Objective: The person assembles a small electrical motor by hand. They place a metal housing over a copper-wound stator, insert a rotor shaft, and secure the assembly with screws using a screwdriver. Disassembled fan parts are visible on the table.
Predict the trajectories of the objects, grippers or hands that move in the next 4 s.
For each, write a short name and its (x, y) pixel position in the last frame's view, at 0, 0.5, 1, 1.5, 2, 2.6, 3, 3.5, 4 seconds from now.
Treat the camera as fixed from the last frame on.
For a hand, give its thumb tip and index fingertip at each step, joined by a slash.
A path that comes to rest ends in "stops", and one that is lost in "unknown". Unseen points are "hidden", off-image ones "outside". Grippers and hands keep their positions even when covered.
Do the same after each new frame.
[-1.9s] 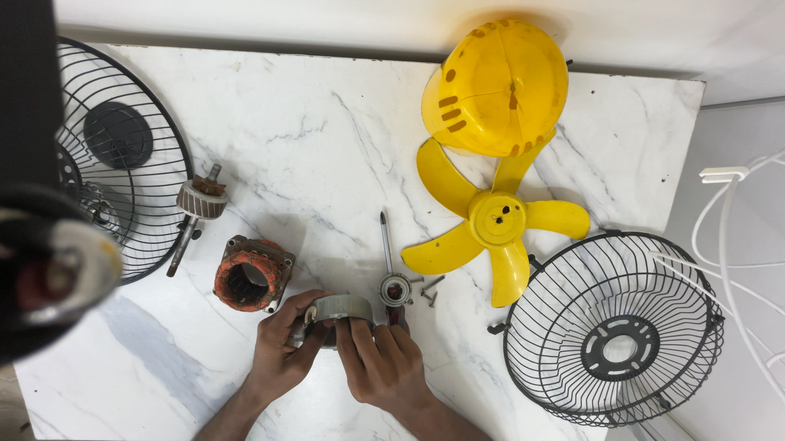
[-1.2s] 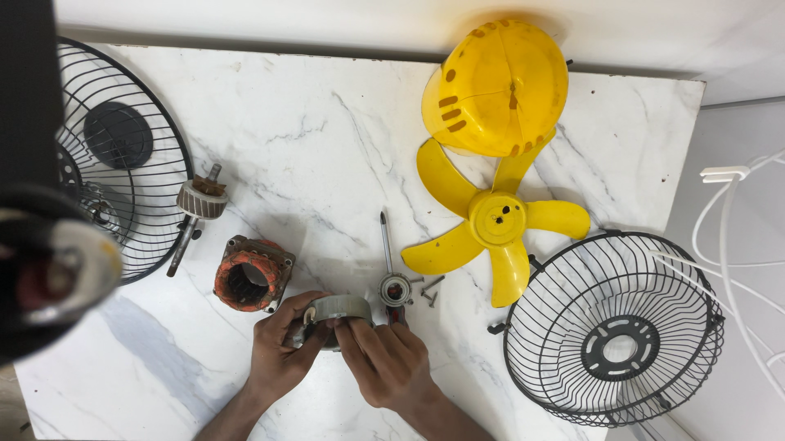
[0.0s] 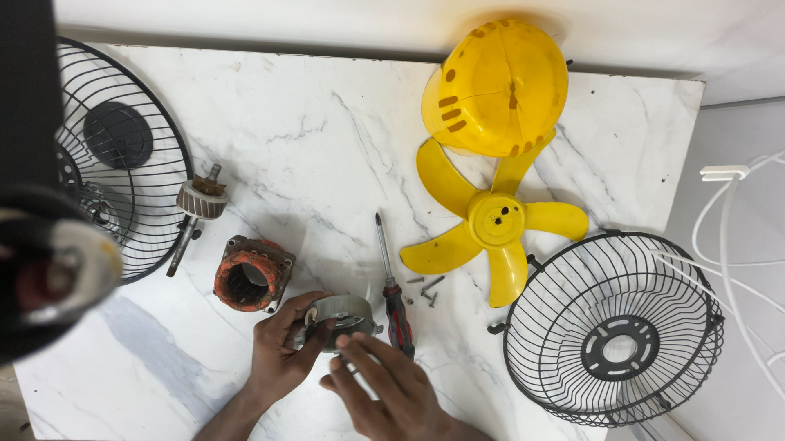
grey metal motor housing: (339, 321) (336, 317) (338, 316) (337, 320) (329, 327) (326, 329) stops
left hand: (326, 326)/(324, 295) (321, 330)/(326, 294) (321, 331)/(330, 293) (321, 332)/(329, 294) (335, 339)/(326, 294) stops
right hand: (322, 380)/(336, 359) (337, 353)/(333, 327) (339, 346)/(339, 325) (339, 348)/(340, 326) (352, 332)/(354, 308) (355, 344)/(349, 317) (350, 341)/(346, 315) stops

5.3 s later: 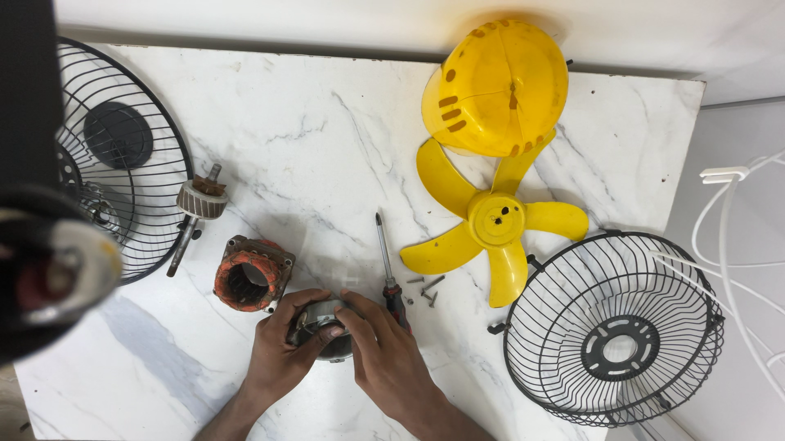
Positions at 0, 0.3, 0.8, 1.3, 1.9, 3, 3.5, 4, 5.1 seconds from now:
grey metal motor housing: (323, 328) (324, 328) (323, 328) (324, 331) (325, 335) (338, 354) (337, 352) (332, 344) (330, 339)
small metal bearing retainer ring: hidden (330, 326) (330, 326) (327, 330) (330, 333) (343, 346) (341, 344) (336, 336) (336, 333)
left hand: (337, 331)/(323, 293) (333, 341)/(323, 297) (345, 340)/(327, 292) (339, 344)/(328, 297) (338, 351)/(333, 294) (343, 345)/(345, 315) (345, 356)/(344, 313) (342, 348)/(333, 306) (337, 349)/(334, 301)
right hand: (357, 338)/(342, 308) (358, 336)/(345, 305) (356, 334)/(345, 304) (348, 332)/(344, 308) (354, 339)/(345, 307) (355, 338)/(358, 318) (351, 342)/(351, 323) (352, 351)/(343, 312) (353, 347)/(348, 318)

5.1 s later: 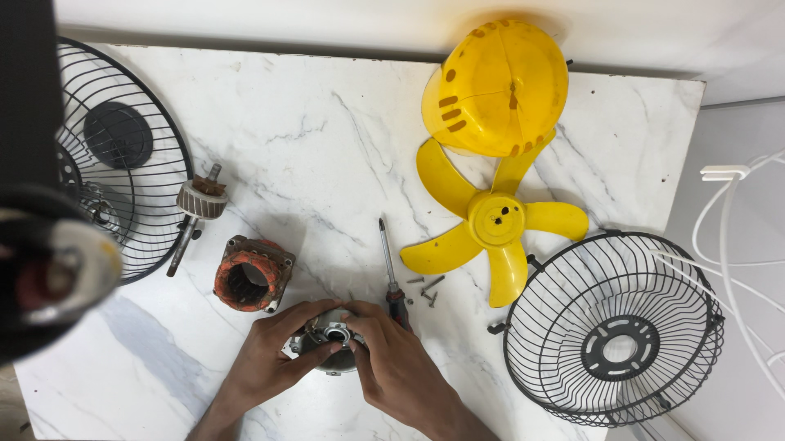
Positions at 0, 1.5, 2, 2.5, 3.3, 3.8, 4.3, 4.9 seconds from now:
left hand: (337, 349)/(335, 301) (343, 350)/(342, 295) (342, 354)/(340, 295) (345, 349)/(336, 295) (341, 347)/(335, 296) (344, 348)/(336, 300) (333, 332)/(324, 296) (339, 344)/(333, 299)
right hand: (353, 347)/(348, 318) (362, 347)/(349, 313) (352, 362)/(343, 312) (340, 366)/(342, 310) (339, 357)/(343, 306) (347, 344)/(343, 307) (350, 342)/(350, 304) (359, 336)/(356, 305)

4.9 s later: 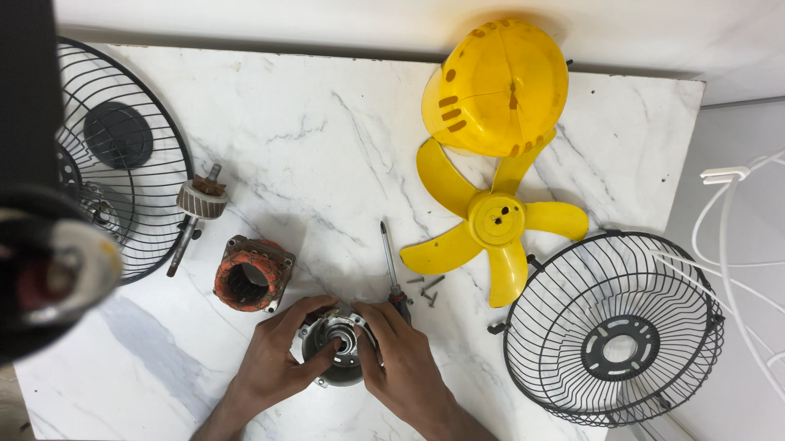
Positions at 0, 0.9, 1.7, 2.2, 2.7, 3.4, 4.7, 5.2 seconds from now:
left hand: (339, 343)/(332, 299) (332, 352)/(338, 301) (334, 348)/(337, 306) (327, 343)/(328, 316) (326, 349)/(329, 315) (331, 343)/(326, 313) (302, 342)/(323, 314) (310, 350)/(321, 312)
right hand: (359, 336)/(355, 305) (348, 344)/(347, 312) (350, 348)/(350, 311) (359, 353)/(346, 316) (372, 353)/(361, 319) (363, 349)/(353, 315) (364, 353)/(349, 310) (373, 356)/(359, 324)

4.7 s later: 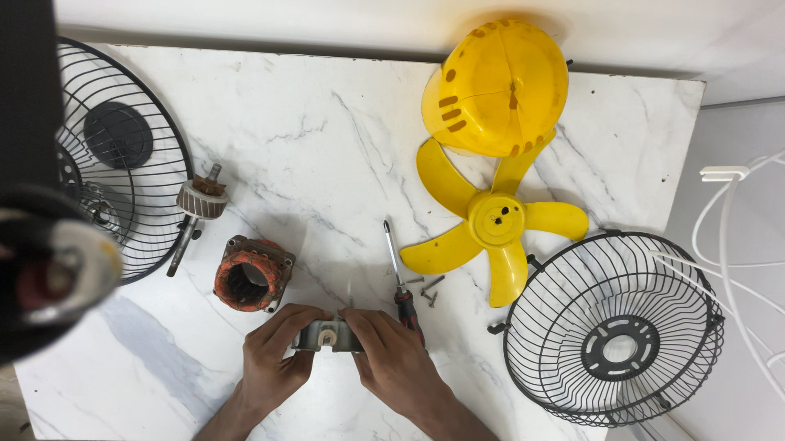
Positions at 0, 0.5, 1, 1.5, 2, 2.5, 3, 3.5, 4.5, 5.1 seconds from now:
grey metal motor housing: (329, 336) (336, 342) (345, 342) (355, 342) (376, 341) (377, 344) (374, 340) (375, 340) (382, 329) (384, 326)
copper-wound stator: (253, 276) (253, 276) (253, 276) (252, 275) (322, 297) (329, 296) stops
left hand: (302, 341)/(323, 313) (310, 350)/(321, 312) (321, 343)/(320, 318) (287, 301)/(206, 258) (332, 334)/(288, 272) (319, 360)/(289, 281) (203, 252)/(188, 239) (176, 257)/(176, 243) (213, 254)/(203, 238) (354, 352)/(300, 281)
right hand: (363, 353)/(348, 310) (372, 356)/(359, 324) (353, 343)/(359, 338) (368, 341)/(372, 338) (389, 337)/(395, 336) (389, 347)/(399, 339) (377, 357)/(403, 334) (378, 354)/(402, 336) (388, 368)/(415, 321) (394, 353)/(417, 314)

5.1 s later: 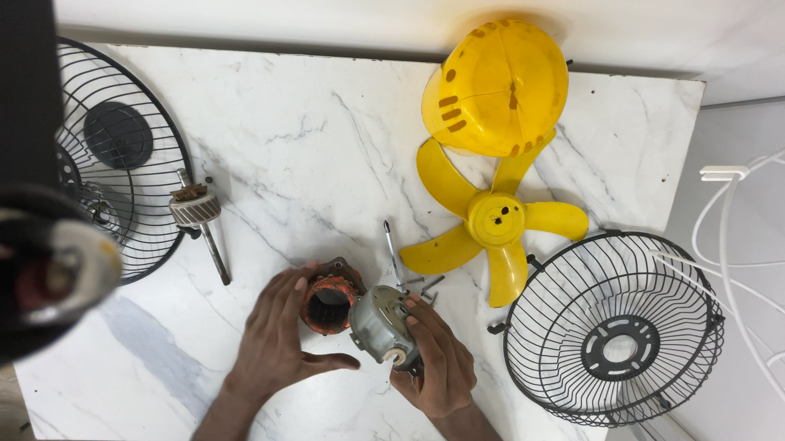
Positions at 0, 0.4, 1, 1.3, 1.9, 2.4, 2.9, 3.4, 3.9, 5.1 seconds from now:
grey metal motor housing: (385, 327) (388, 321) (377, 317) (364, 316) (354, 321) (338, 321) (342, 328) (341, 328) (339, 321) (337, 317)
copper-wound stator: (329, 298) (321, 301) (279, 331) (326, 360) (318, 360) (302, 360) (290, 372) (299, 371) (311, 358) (313, 348)
left hand: (354, 354)/(301, 282) (338, 326)/(292, 276) (308, 366)/(244, 336) (329, 403)/(293, 376) (321, 402)/(272, 353) (309, 401)/(256, 353) (305, 408)/(243, 367) (311, 409)/(256, 369) (322, 397)/(271, 358) (322, 382)/(275, 363)
right hand: (395, 355)/(418, 316) (412, 339)/(421, 310) (388, 320)/(403, 291) (372, 326)/(382, 299) (355, 341)/(362, 305) (350, 335)/(348, 302) (344, 334)/(353, 303) (349, 332)/(354, 303) (347, 337)/(351, 293) (350, 335)/(348, 293)

